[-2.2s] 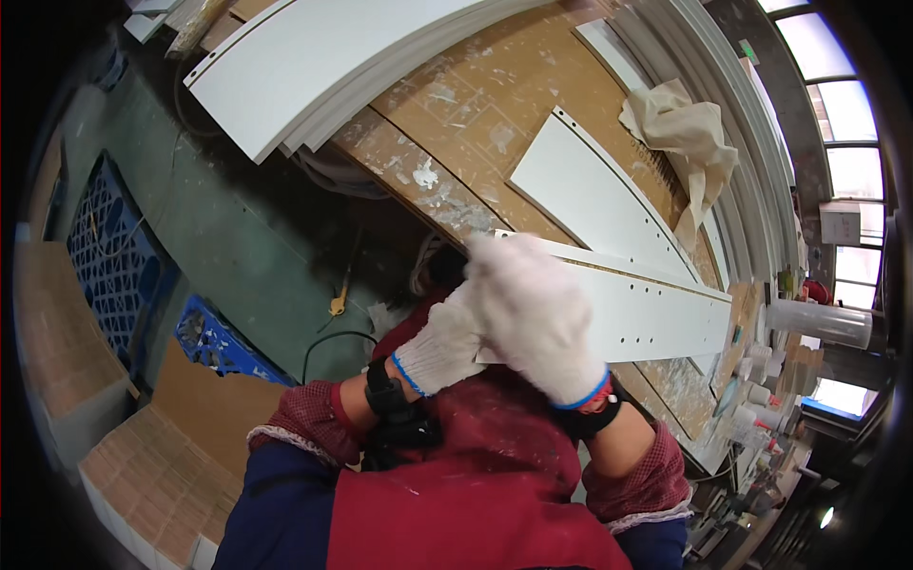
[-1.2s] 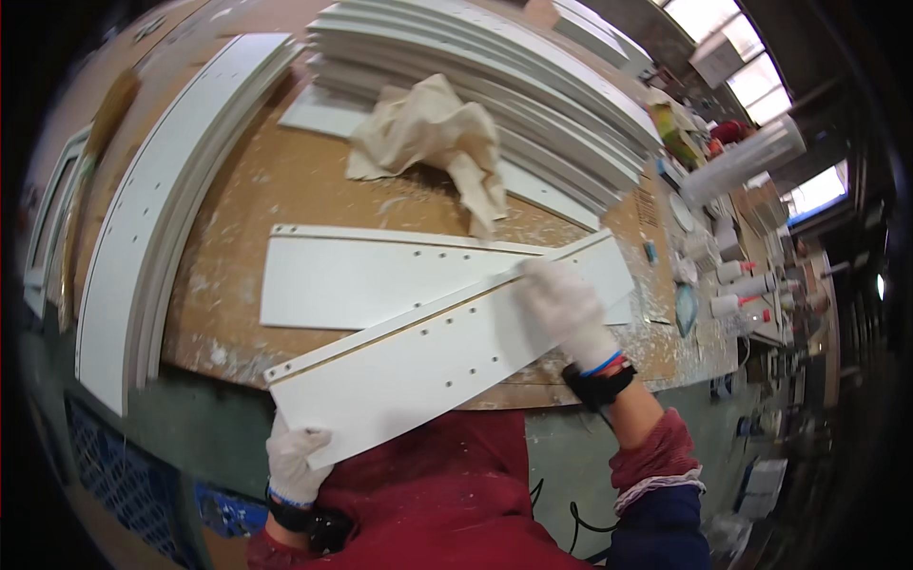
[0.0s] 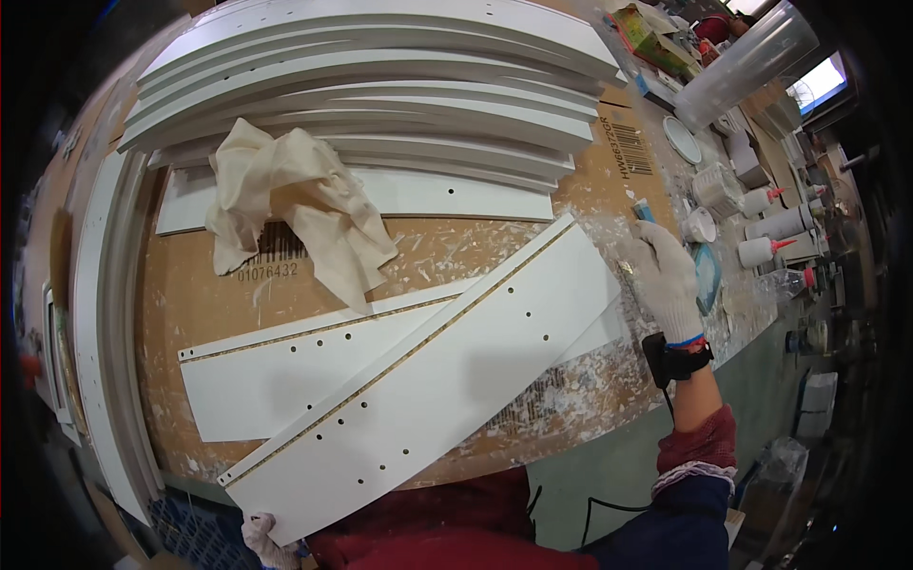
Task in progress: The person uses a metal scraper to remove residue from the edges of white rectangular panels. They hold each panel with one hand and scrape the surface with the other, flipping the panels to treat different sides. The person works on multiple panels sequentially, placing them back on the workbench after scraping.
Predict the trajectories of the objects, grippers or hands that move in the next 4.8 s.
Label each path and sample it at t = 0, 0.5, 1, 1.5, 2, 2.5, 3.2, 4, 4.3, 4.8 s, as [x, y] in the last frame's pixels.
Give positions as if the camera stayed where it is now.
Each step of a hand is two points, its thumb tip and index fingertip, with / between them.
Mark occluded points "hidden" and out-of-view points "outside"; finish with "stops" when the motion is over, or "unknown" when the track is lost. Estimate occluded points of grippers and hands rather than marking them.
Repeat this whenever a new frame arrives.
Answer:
white panel with groove and holes: [425, 379] [427, 377] [432, 375] [429, 376] [428, 381] [428, 376] [418, 398] [314, 482] [309, 484] [391, 437]
thin metal scraper: [625, 268] [452, 441] [628, 307] [637, 320] stops
small blue block: [643, 212] [643, 212] [643, 212] [658, 212] [641, 287] [635, 286] [605, 286] hidden hidden [260, 465]
left hand: [254, 508]/[257, 493] [244, 498]/[246, 480] [253, 497]/[259, 474] [246, 498]/[255, 477] [246, 499]/[248, 474] [245, 497]/[249, 474] [280, 503]/[273, 489] [280, 506]/[274, 458] [282, 507]/[276, 463] [292, 508]/[283, 479]
right hand: [635, 245]/[636, 229] [487, 447]/[475, 442] [643, 297]/[649, 282] [651, 224]/[656, 214] [655, 291]/[653, 270] [644, 291]/[646, 273] [618, 288]/[614, 257] [218, 469]/[196, 461] [214, 472]/[192, 466] [283, 459]/[264, 445]

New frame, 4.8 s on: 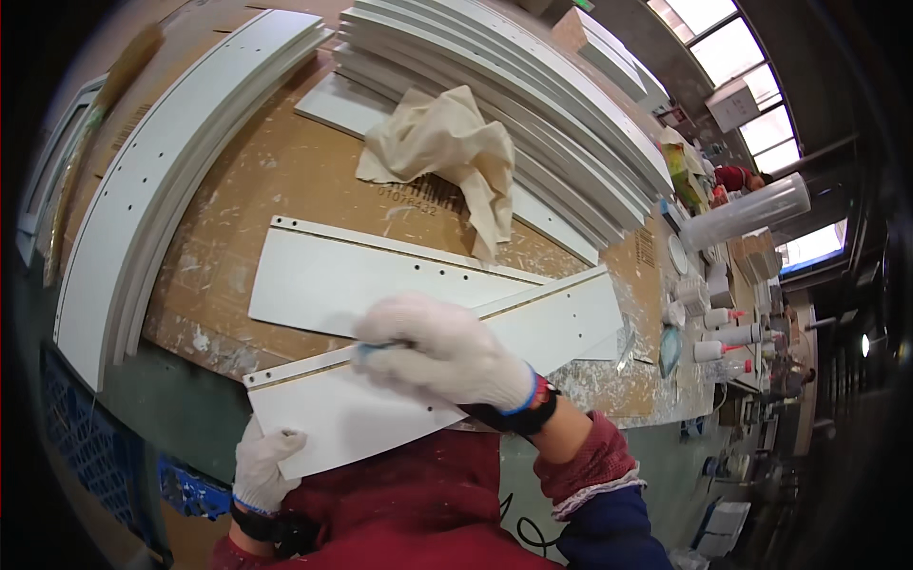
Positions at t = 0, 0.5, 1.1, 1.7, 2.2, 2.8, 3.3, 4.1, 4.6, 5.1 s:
white panel with groove and holes: [442, 385] [434, 375] [429, 379] [436, 377] [442, 375] [450, 368] [438, 373] [452, 377] [397, 329] [407, 341]
small blue block: [371, 351] [586, 299] [563, 292] [632, 290] [652, 291] stops
left hand: [297, 434]/[295, 402] [255, 424]/[253, 399] [244, 427]/[260, 416] [263, 435]/[255, 402] [273, 436]/[270, 397] [272, 435]/[277, 396] [237, 410]/[245, 381] [282, 452]/[282, 429] [184, 418]/[187, 393] [214, 428]/[229, 406]
right hand: [386, 357]/[376, 335] [595, 305]/[598, 291] [581, 294]/[582, 282] [632, 287]/[638, 277] [534, 329]/[566, 287] [342, 477]/[315, 416] [607, 340]/[617, 321] [595, 347]/[611, 327] [589, 362]/[603, 346] [596, 366]/[603, 353]

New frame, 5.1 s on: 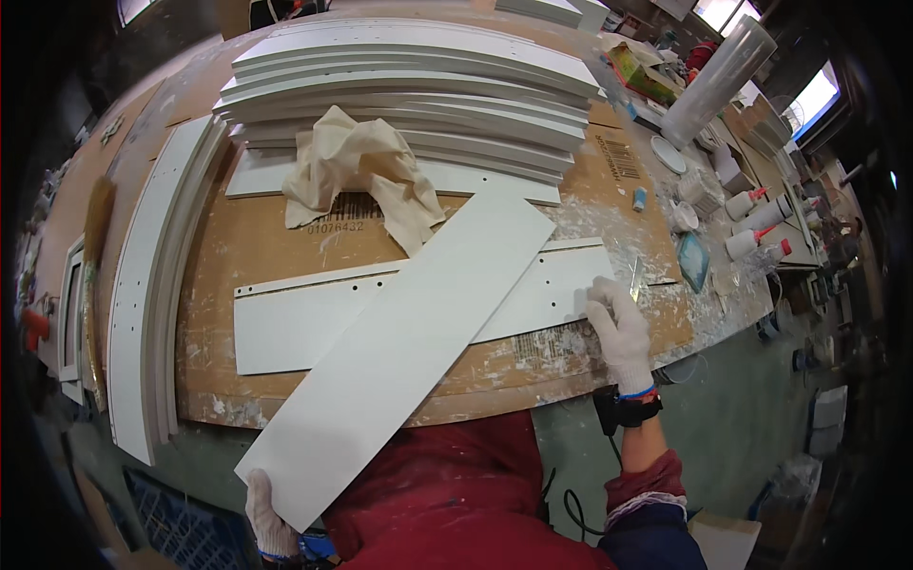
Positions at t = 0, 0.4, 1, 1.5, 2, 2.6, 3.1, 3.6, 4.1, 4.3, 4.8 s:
white panel with groove and holes: [402, 346] [407, 347] [412, 353] [418, 342] [423, 363] [420, 361] [427, 361] [423, 354] [421, 354] [413, 352] [369, 376]
thin metal scraper: [635, 278] [636, 264] [624, 247] [350, 334] [598, 216] [584, 212] [483, 283] [605, 233] [499, 281] [336, 402] [364, 373]
left hand: [251, 470]/[266, 451] [260, 478]/[272, 458] [266, 471]/[270, 456] [260, 465]/[262, 449] [252, 452]/[253, 439] [250, 444]/[254, 437] [254, 452]/[260, 442] [256, 444]/[268, 437] [239, 438]/[259, 422] [233, 434]/[265, 411] [248, 432]/[292, 401]
right hand: [597, 304]/[603, 287] [634, 278]/[645, 283] [630, 271]/[638, 273] [393, 357]/[390, 345] [593, 230]/[596, 222] [586, 222]/[590, 217] [514, 300]/[514, 287] [610, 249]/[615, 243] [510, 309]/[514, 299] [374, 427]/[373, 427] [385, 402]/[383, 386]

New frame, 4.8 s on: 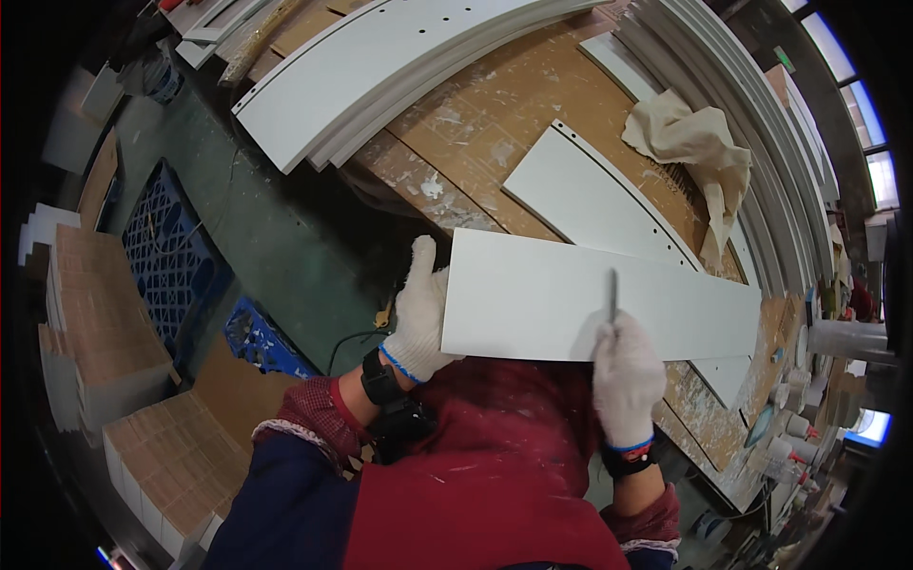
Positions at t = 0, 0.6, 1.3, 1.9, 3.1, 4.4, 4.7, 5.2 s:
white panel with groove and holes: [613, 302] [608, 308] [605, 307] [609, 311] [617, 304] [616, 302] [632, 317] [608, 302]
thin metal scraper: [613, 296] [698, 270] [612, 278] [602, 317] [756, 358] [751, 377] stops
left hand: [421, 235]/[502, 251] [441, 239]/[516, 252] [447, 245]/[502, 248] [443, 250]/[491, 251] [434, 251]/[458, 245] [444, 291]/[455, 240] [486, 308]/[505, 286] [381, 303]/[394, 286]
right hand: [599, 330]/[607, 317] [683, 279]/[689, 281] [591, 317]/[594, 303] [607, 353]/[611, 336] [753, 376]/[762, 370] [703, 365]/[724, 338] [690, 386]/[709, 364] [663, 343]/[639, 328]

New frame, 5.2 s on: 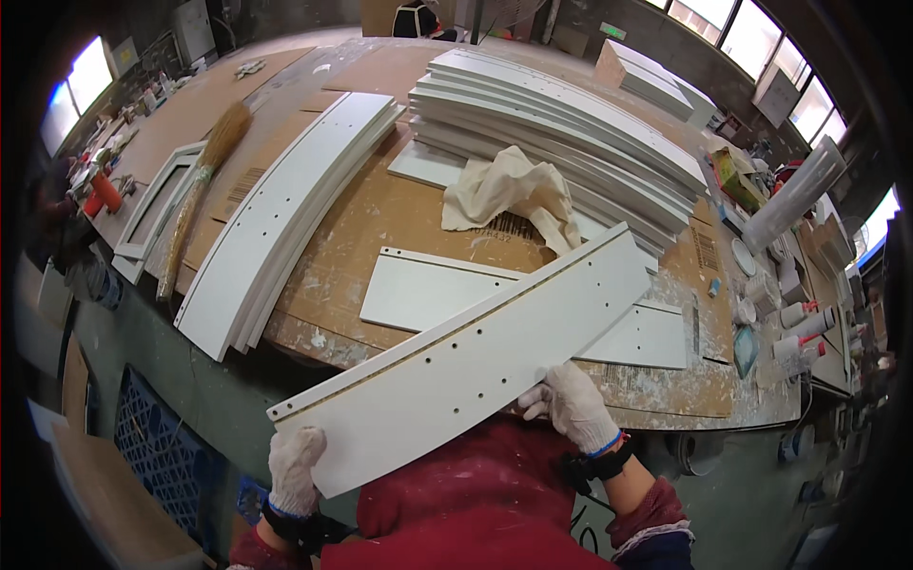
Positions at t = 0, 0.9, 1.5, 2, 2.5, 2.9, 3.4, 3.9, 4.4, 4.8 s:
white panel with groove and holes: [478, 361] [266, 213] [273, 192] stops
white panel with groove and holes: [471, 292] [471, 292] [471, 292] [530, 328] [493, 388] [501, 385] [519, 386] stops
thin metal scraper: [695, 333] [695, 333] [695, 333] [695, 333] [695, 333] [692, 315] [693, 314] [477, 367] [693, 309] [609, 302]
left hand: [311, 432]/[320, 419] [162, 327]/[179, 312] [315, 331]/[300, 304] [372, 302]/[355, 278] [299, 368]/[307, 367] [324, 388]/[334, 389] [346, 405]/[356, 406] [354, 405]/[360, 409] stops
right hand: [552, 364]/[531, 364] [495, 391]/[482, 381] [610, 342]/[618, 319] [664, 348]/[677, 345] [680, 341]/[689, 334] [686, 332]/[694, 337] [694, 332]/[702, 337] [504, 388]/[498, 378] [686, 315]/[688, 310] [619, 323]/[618, 315]

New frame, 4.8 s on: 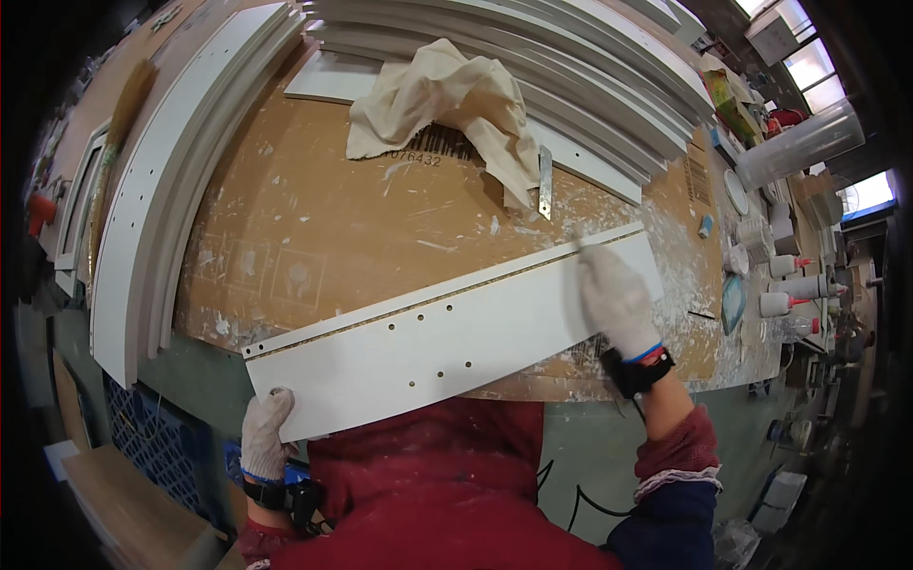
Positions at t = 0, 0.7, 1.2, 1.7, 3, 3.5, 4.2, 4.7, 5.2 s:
white panel with groove and holes: [468, 333] [461, 337] [465, 336] [476, 337] [428, 345] [433, 345] [448, 338] [456, 334] [458, 343]
thin metal scraper: [579, 241] [580, 284] [595, 270] [604, 274] [438, 327] [328, 319] hidden hidden [629, 237]
left hand: [283, 393]/[287, 389] [270, 392]/[282, 390] [272, 394]/[284, 393] [276, 387]/[299, 384] [304, 388]/[342, 370] [357, 421]/[372, 384] [372, 422]/[369, 394] [360, 428]/[364, 402] [303, 440]/[304, 404]
right hand: [591, 268]/[589, 257] [598, 299]/[590, 288] [604, 292]/[600, 282] [603, 289]/[601, 276] [449, 349]/[445, 332] [347, 343]/[339, 329] [304, 410]/[290, 399] [342, 358]/[338, 344] [635, 259]/[635, 244]

